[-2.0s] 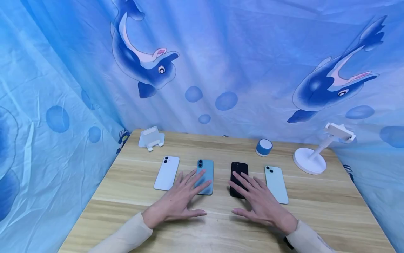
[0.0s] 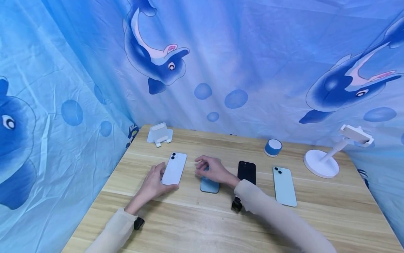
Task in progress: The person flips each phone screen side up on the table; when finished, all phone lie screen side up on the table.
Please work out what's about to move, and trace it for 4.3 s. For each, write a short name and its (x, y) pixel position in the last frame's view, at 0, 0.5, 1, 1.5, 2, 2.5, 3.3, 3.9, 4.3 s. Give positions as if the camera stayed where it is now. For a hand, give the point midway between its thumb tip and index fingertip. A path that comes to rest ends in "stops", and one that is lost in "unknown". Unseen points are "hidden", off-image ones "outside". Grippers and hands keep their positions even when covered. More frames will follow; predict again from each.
right hand: (191, 167) (183, 163) (179, 159) (178, 160) (178, 160) (178, 160) (181, 159) (177, 160) (177, 162)

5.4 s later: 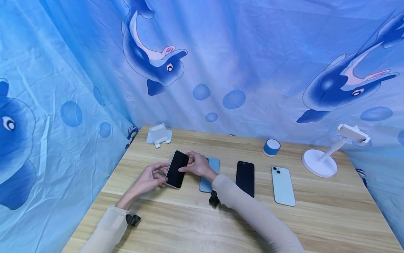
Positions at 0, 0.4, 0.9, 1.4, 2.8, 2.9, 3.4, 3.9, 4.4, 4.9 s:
left hand: (163, 173) (164, 175) (166, 178) (166, 179) (174, 174) (178, 174) (192, 180) (200, 181) (204, 180) (207, 181)
right hand: (178, 163) (178, 163) (179, 162) (179, 162) (193, 158) (196, 157) (207, 159) (211, 161) stops

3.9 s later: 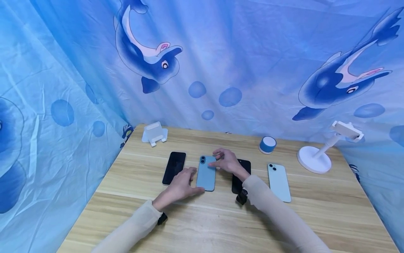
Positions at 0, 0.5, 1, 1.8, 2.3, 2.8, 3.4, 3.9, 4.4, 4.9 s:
left hand: (196, 180) (200, 179) (203, 179) (207, 181) (207, 182) (207, 182) (207, 182) (205, 180) (203, 177) (204, 175)

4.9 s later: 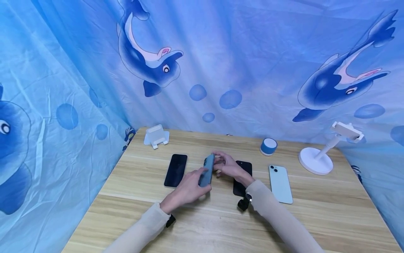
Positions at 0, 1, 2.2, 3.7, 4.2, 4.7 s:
left hand: (205, 177) (203, 174) (194, 175) (196, 183) stops

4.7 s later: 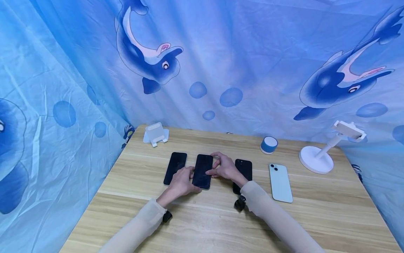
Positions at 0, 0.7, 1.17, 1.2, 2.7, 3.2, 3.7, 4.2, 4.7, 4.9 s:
left hand: (195, 181) (197, 178) (206, 176) (207, 176) (244, 188) (247, 190) stops
right hand: (205, 165) (207, 166) (216, 166) (217, 166) (247, 166) stops

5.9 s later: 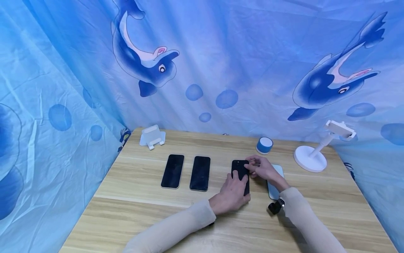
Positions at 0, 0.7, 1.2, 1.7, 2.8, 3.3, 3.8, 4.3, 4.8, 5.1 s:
black smartphone: (241, 177) (240, 177) (239, 176) (238, 174) (234, 173) (233, 173) stops
left hand: (245, 188) (245, 185) (244, 183) (241, 179) (232, 176) (225, 177) (224, 180) (222, 181) stops
right hand: (243, 164) (246, 162) (245, 162) (240, 163) (235, 164) (233, 165) stops

